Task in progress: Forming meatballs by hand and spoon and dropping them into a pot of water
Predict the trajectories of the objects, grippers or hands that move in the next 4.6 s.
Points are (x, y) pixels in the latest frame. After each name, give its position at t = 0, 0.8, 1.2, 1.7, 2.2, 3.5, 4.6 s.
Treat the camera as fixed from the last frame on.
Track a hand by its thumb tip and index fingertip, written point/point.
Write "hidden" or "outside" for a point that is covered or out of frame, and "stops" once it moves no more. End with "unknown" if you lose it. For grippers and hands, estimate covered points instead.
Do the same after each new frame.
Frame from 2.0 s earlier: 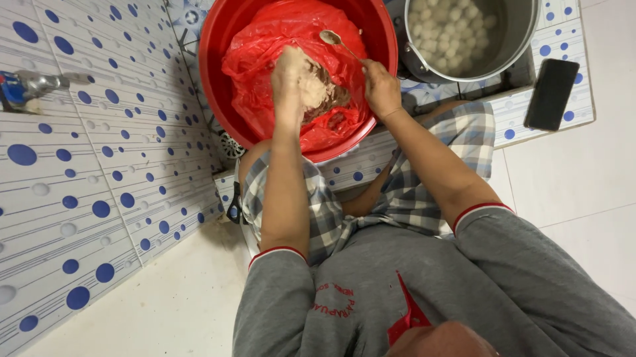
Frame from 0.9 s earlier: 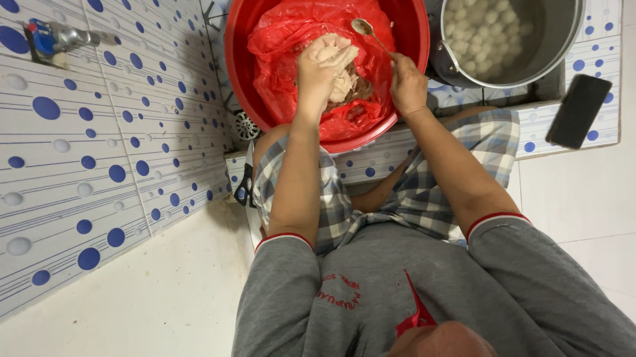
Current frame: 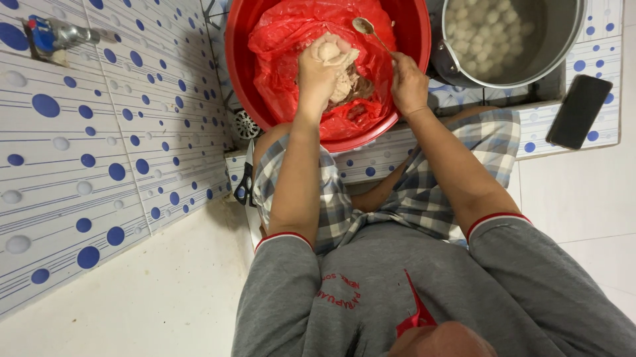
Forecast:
gold long-handled spoon: (374, 34) (374, 33) (375, 26) (358, 29) (351, 50) (500, 14) (517, 88)
handful of beige meat paste: (332, 52) (333, 51) (326, 49) (336, 52) (335, 58) (311, 86) (318, 76)
left hand: (347, 58)/(345, 45) (344, 59)/(345, 44) (326, 35)/(337, 62) (362, 56)/(350, 50) (356, 59)/(350, 52) (321, 107)/(315, 101) (325, 58)/(331, 74)
right hand: (395, 63)/(393, 52) (395, 64)/(393, 52) (400, 54)/(394, 50) (402, 63)/(395, 51) (384, 80)/(378, 69) (521, 34)/(513, 28) (524, 139)/(515, 129)

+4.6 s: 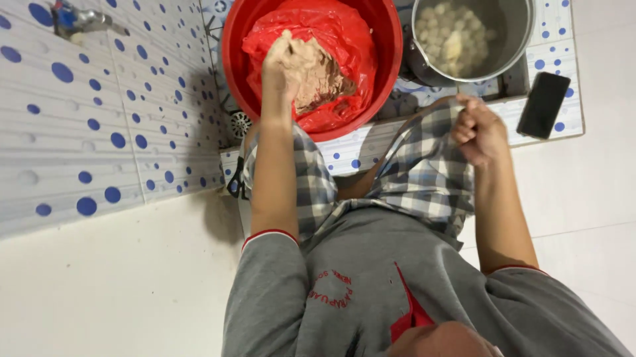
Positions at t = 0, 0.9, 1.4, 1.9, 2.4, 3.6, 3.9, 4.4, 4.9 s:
gold long-handled spoon: (456, 61) (421, 103) (412, 107) (403, 103) (401, 98) (407, 90) (410, 84) (362, 68) (348, 80)
handful of beige meat paste: (282, 50) (278, 77) (277, 76) (296, 83) (314, 83) (334, 93) (335, 79) (342, 90) (334, 89)
left hand: (287, 34)/(293, 47) (283, 57)/(291, 66) (295, 66)/(287, 81) (318, 81)/(304, 65) (321, 62)/(319, 84) (351, 87)/(340, 84) (353, 67)/(350, 76) (366, 85)/(360, 80) (349, 90)/(342, 80)
right hand: (467, 105)/(460, 98) (443, 133)/(433, 130) (436, 136)/(427, 134) (427, 132)/(417, 129) (424, 127)/(414, 126) (434, 120)/(425, 112) (436, 116)/(429, 113) (400, 105)/(392, 90) (374, 110)/(369, 104)

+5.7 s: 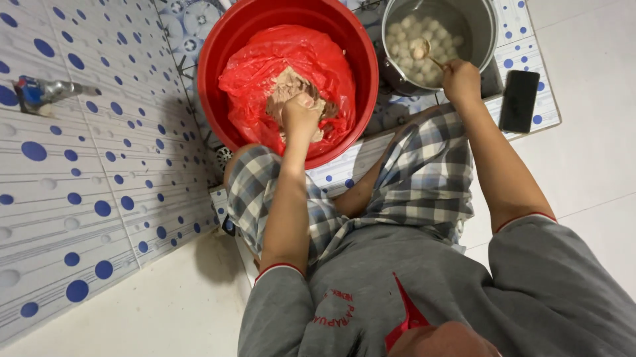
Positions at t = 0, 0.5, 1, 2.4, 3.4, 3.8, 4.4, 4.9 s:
gold long-handled spoon: (429, 57) (435, 46) (347, 106) (360, 106) (365, 90) stops
handful of beige meat paste: (306, 103) (300, 102) (283, 91) (273, 98) (286, 92) (292, 101) stops
left hand: (318, 101)/(314, 110) (316, 99)/(309, 103) (298, 83)/(287, 74) (295, 91)/(286, 87) (284, 78)/(298, 102) (309, 99)/(302, 92) (314, 93)/(304, 86) (300, 86)/(301, 97)
right hand: (447, 67)/(443, 68) (451, 58)/(449, 58) (376, 118)/(366, 114) (382, 120)/(375, 120) (381, 109)/(375, 105) stops

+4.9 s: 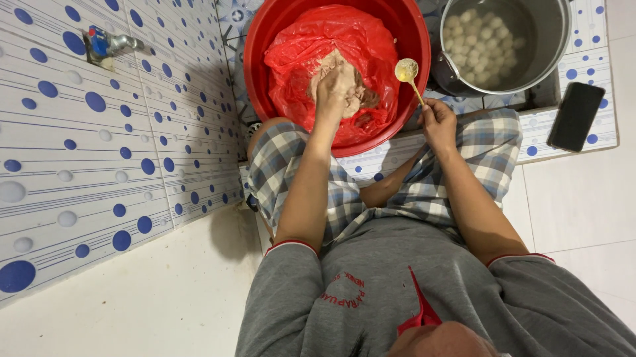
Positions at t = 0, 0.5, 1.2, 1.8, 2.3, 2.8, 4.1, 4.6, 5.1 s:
gold long-handled spoon: (412, 83) (412, 83) (412, 83) (416, 75) (378, 67) (369, 80) (490, 58) (442, 57) (381, 108)
left hand: (353, 69)/(351, 81) (360, 87)/(356, 77) (365, 87)/(357, 75) (349, 70)/(354, 88) (371, 90)/(359, 80) (372, 83)/(365, 78) (361, 90)/(355, 97) (362, 72)/(338, 86) (368, 77)/(364, 69)
right hand: (426, 104)/(420, 99) (425, 104)/(419, 99) (425, 105)/(418, 100) (431, 99)/(425, 91) (408, 96)/(404, 85) (399, 107)/(392, 98) (505, 79)/(500, 74) (465, 78)/(455, 74) (410, 118)/(400, 119)

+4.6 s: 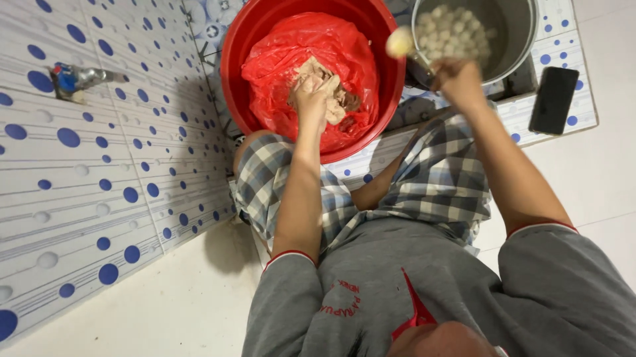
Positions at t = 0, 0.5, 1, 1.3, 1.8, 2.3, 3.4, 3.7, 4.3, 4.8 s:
gold long-handled spoon: (413, 55) (358, 111) (365, 99) (356, 86) (350, 70) stops
left hand: (336, 77)/(313, 93) (342, 81)/(337, 75) (316, 72)/(310, 68) (331, 78)/(321, 72) (323, 74)/(318, 72) (336, 83)/(329, 79) (338, 83)/(331, 74) (331, 91)/(322, 76) (341, 89)/(334, 76) (343, 84)/(329, 76)
right hand: (438, 73)/(427, 70) (387, 118)/(378, 119) (395, 109)/(386, 113) (379, 99)/(372, 99) (368, 89)/(363, 81) stops

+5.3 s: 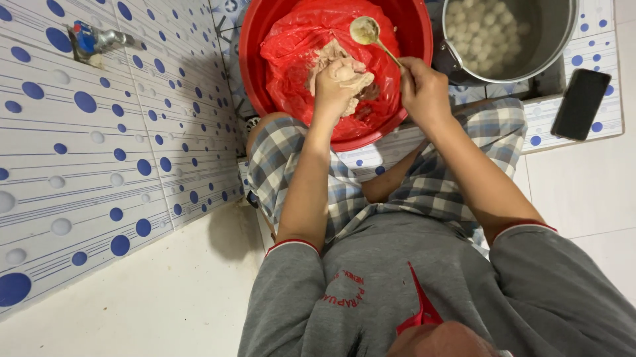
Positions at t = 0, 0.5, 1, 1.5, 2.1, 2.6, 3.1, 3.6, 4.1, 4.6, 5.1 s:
gold long-handled spoon: (379, 43) (363, 65) (370, 81) (475, 41) (490, 39) (395, 97) (388, 93) (393, 61) (382, 49) stops
handful of beige meat paste: (348, 74) (344, 77) (344, 82) (349, 81) (345, 80) (343, 77) (358, 72) (334, 69) (328, 59) (335, 71) (340, 68)
beige meatball: (345, 73) (341, 69) (355, 75) (461, 31) hidden hidden hidden hidden hidden hidden hidden
left hand: (369, 79)/(360, 63) (368, 73)/(363, 73) (355, 81)/(353, 79) (362, 81)/(354, 91) (360, 81)/(349, 91) (365, 73)/(345, 73) (391, 76)/(381, 71) (352, 61)/(340, 67) (330, 49)/(343, 65) (359, 70)/(350, 63) (363, 70)/(355, 58)
right hand: (404, 69)/(396, 61) (402, 97)/(391, 79) (392, 102)/(388, 98) (495, 61)/(488, 57) (504, 55)/(501, 54) (420, 115)/(411, 111) (412, 96)/(407, 99) (418, 75)/(410, 76) (401, 69)/(395, 64) stops

